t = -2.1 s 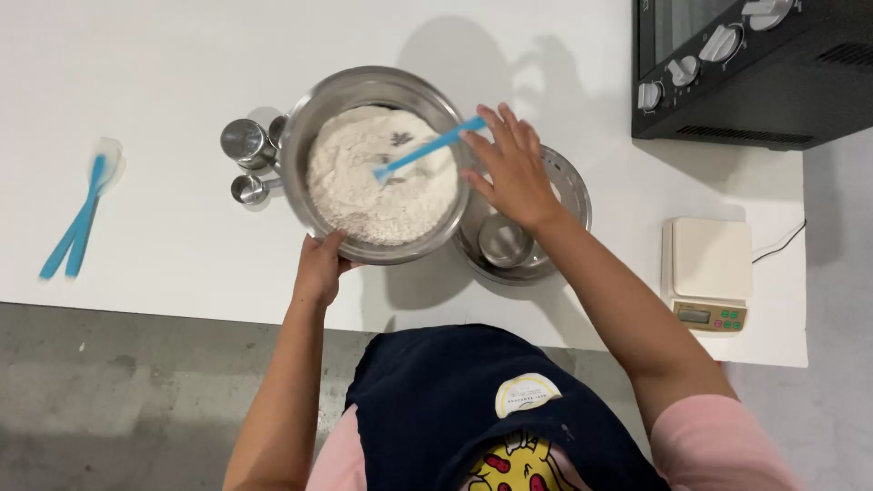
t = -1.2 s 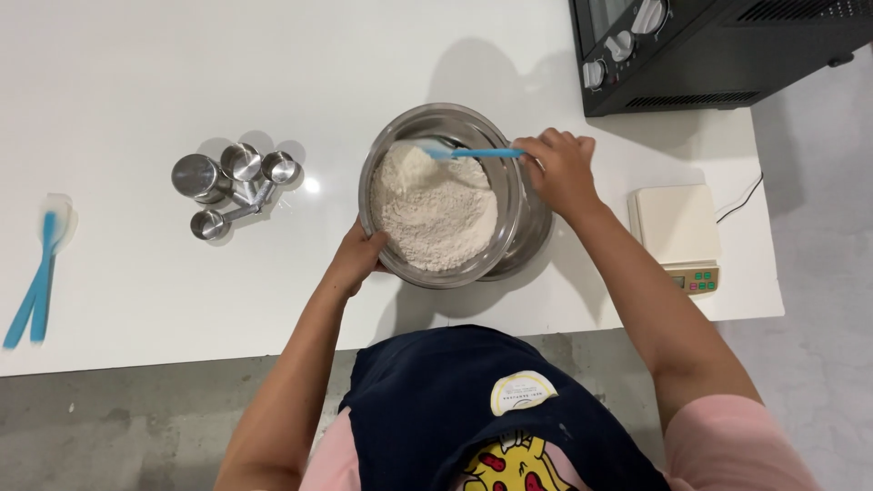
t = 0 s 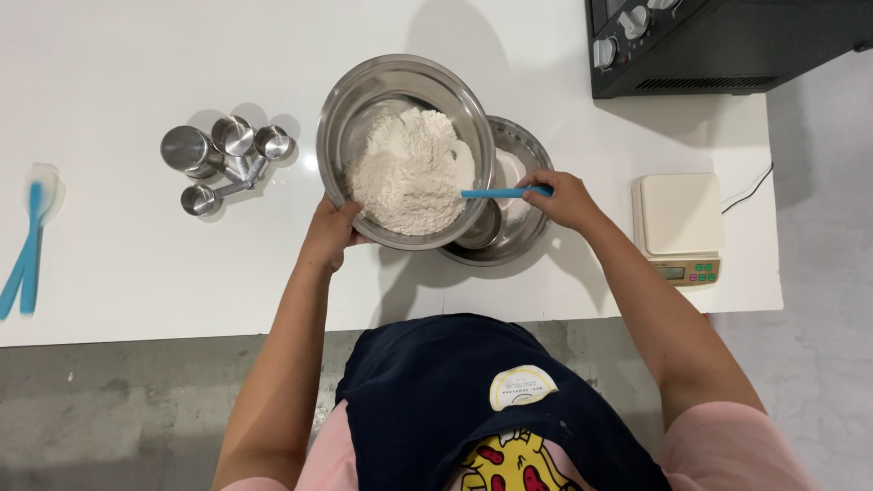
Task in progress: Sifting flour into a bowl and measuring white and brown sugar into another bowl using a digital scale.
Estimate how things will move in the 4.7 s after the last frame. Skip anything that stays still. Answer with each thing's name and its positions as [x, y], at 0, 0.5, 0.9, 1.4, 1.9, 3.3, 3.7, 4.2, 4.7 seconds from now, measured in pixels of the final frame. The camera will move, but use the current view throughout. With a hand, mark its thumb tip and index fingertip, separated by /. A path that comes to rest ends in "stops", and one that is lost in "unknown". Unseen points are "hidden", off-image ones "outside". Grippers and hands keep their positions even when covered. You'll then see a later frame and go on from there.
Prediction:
large steel bowl of unsifted flour: [405, 153] [350, 143] [346, 138] [365, 151] [388, 154] [318, 146] [321, 167] [357, 187] [326, 197]
blue silicone spatula: [488, 194] [534, 194] [520, 204] [529, 169] [490, 185] [524, 210] [523, 189] [430, 194] [395, 152]
left hand: [357, 205]/[354, 183] [311, 201]/[310, 178] [305, 199]/[306, 183] [322, 205]/[322, 187] [343, 204]/[339, 181] [283, 208]/[289, 198] [283, 226]/[290, 216] [313, 241]/[319, 231] [296, 257]/[310, 256]
right hand: [525, 198]/[523, 189] [580, 199]/[577, 190] [555, 208]/[553, 202] [585, 186]/[586, 179] [531, 183]/[533, 183] [564, 216]/[562, 213] [580, 214]/[578, 208] [469, 178]/[470, 173] [493, 217]/[497, 190]

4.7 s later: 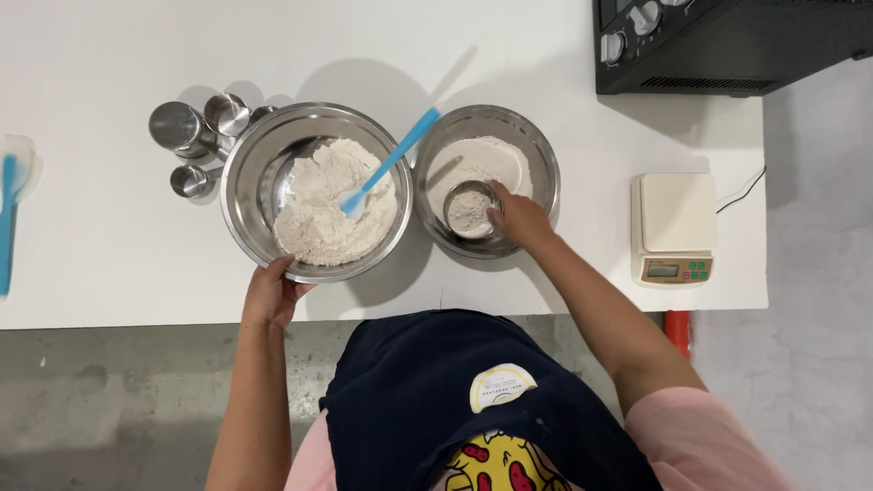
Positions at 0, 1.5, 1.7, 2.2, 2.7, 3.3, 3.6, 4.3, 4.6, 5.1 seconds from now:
small round metal sieve: [472, 210] [491, 199] [489, 196] [491, 194] [482, 186] [489, 178] [481, 188] [502, 195] [511, 191] [507, 187]
left hand: [289, 254]/[303, 253] [339, 282]/[334, 278] [340, 280]/[337, 278] [340, 279]/[337, 278] [336, 279]/[334, 277] [335, 281]/[335, 279] [335, 279]/[334, 276] stops
right hand: [488, 209]/[491, 181] [518, 200]/[520, 168] [516, 197]/[517, 165] [519, 195]/[523, 161] [508, 190]/[513, 152] [507, 192]/[510, 156] [508, 192]/[509, 158] [530, 195]/[535, 161] [532, 203]/[534, 170] [530, 198]/[528, 167]

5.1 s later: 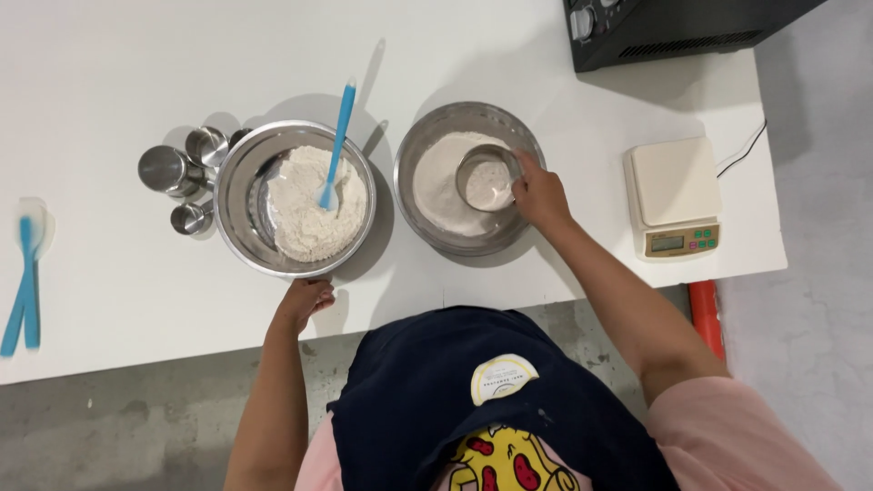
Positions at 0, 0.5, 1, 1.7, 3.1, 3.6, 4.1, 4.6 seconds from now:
small round metal sieve: [488, 179] [482, 185] [481, 197] [479, 197] [495, 196] [488, 198] [487, 191] [426, 208]
steel bowl of sifted flour: [469, 179] [469, 179] [469, 179] [469, 179] [469, 179] [469, 179] [454, 175] [433, 167]
left hand: [332, 286]/[331, 284] [333, 287]/[331, 285] [333, 289]/[332, 285] [334, 288]/[333, 286] [334, 289]/[332, 285] [422, 277]/[417, 271] [389, 222]/[398, 231] [394, 230]/[397, 237]
right hand: [517, 188]/[512, 157] [511, 186]/[506, 159] [513, 185]/[510, 157] [509, 188]/[505, 159] [522, 176]/[518, 152] [516, 174]/[511, 149] [511, 181]/[507, 162] [452, 200]/[451, 186]

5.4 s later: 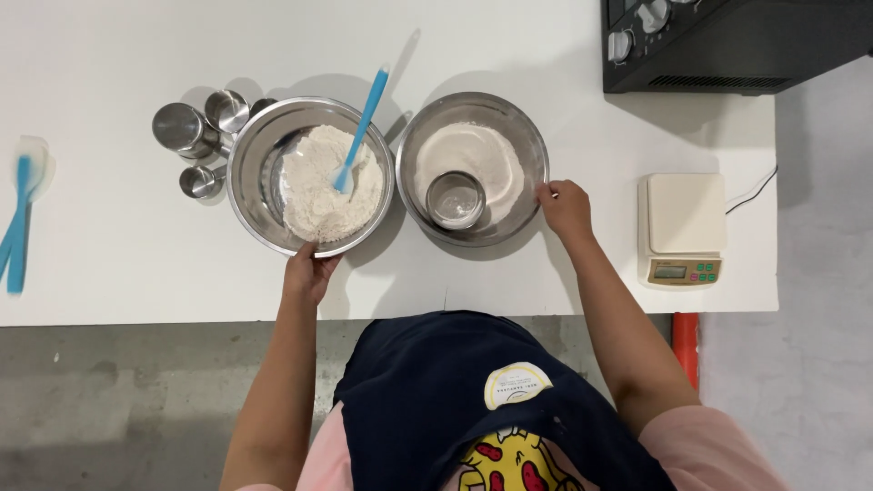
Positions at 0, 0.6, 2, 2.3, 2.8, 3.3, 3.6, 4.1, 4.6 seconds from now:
large steel bowl of unsifted flour: [311, 177] [330, 157] [418, 153] [398, 150] [355, 131] [361, 139] [400, 155] [414, 145] [350, 140]
blue silicone spatula: [363, 127] [363, 127] [465, 203] [499, 188] [534, 203] [538, 167] [515, 146] [458, 202] [522, 187]
left hand: [310, 237]/[322, 234] [321, 226]/[316, 207] [379, 205]/[370, 183] [366, 205]/[364, 185] [330, 199]/[333, 178] [330, 205]/[327, 182] [353, 210]/[348, 183] [368, 200]/[375, 186] [323, 204]/[334, 193]
right hand: [539, 189]/[540, 194] [509, 171]/[505, 152] [500, 206]/[508, 199] [530, 194]/[540, 187] [556, 209]/[562, 206] [580, 182]/[587, 177] [542, 134]/[537, 130] [495, 207]/[495, 200] [562, 196]/[566, 190]

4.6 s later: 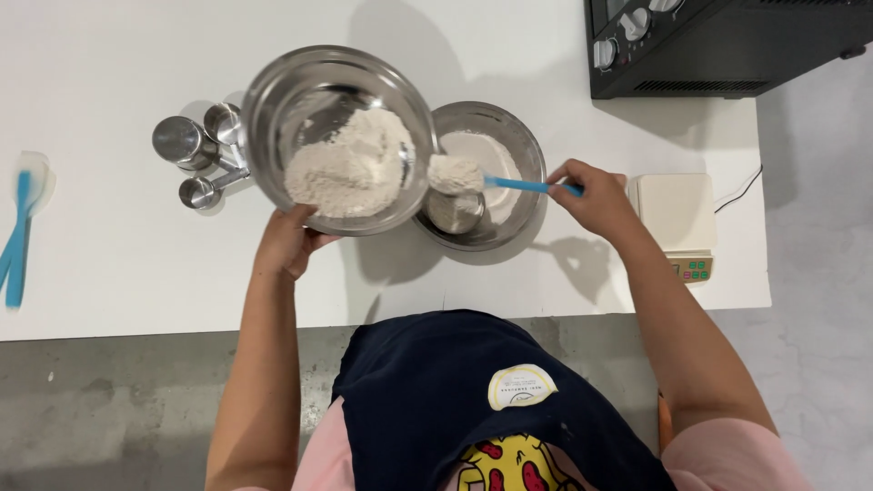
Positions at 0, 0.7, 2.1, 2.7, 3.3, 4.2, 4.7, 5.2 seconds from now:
large steel bowl of unsifted flour: [340, 140] [320, 162] [329, 191] [321, 183] stops
blue silicone spatula: [509, 183] [512, 163] [365, 149] stops
small round metal sieve: [454, 207] [454, 207] [496, 183] [489, 188] [491, 175] [498, 180] [490, 184] [489, 177]
left hand: [313, 204]/[324, 194] [292, 224]/[302, 219] [311, 250]/[326, 246] [336, 265]/[331, 253] [341, 266]/[338, 268] stops
right hand: [549, 193]/[552, 187] [554, 186]/[556, 179] [518, 193]/[522, 161] [508, 196]/[507, 163] [508, 188]/[513, 155] stops

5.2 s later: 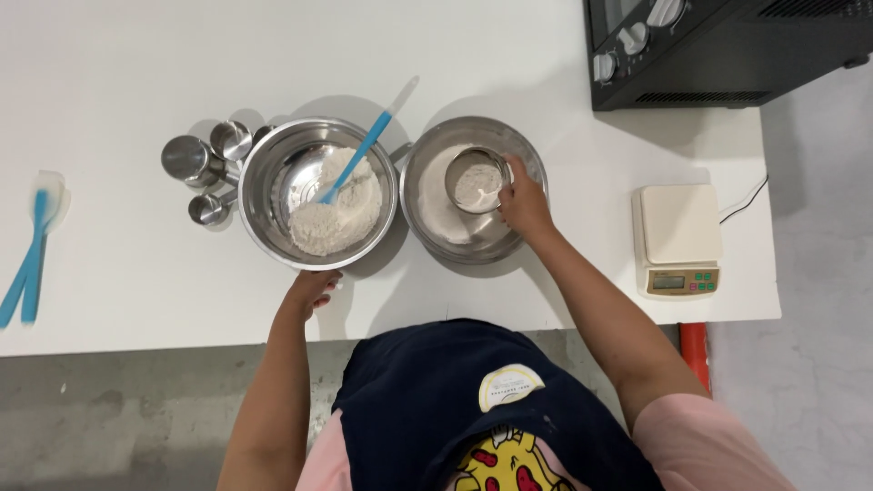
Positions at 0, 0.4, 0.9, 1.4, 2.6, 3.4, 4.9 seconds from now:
small round metal sieve: [477, 180] [482, 183] [481, 183] [474, 195] [484, 192] [487, 210] [471, 225]
left hand: [341, 272]/[337, 271] [339, 272]/[334, 270] [339, 273]/[335, 270] [339, 272]/[335, 271] [338, 273]/[332, 271] [337, 273]/[333, 271] [320, 248]/[327, 266]
right hand: [504, 191]/[505, 156] [509, 193]/[511, 158] [508, 187]/[507, 159] [503, 194]/[496, 167] [513, 196]/[514, 165] [516, 198]/[501, 175] [497, 220]/[491, 200]

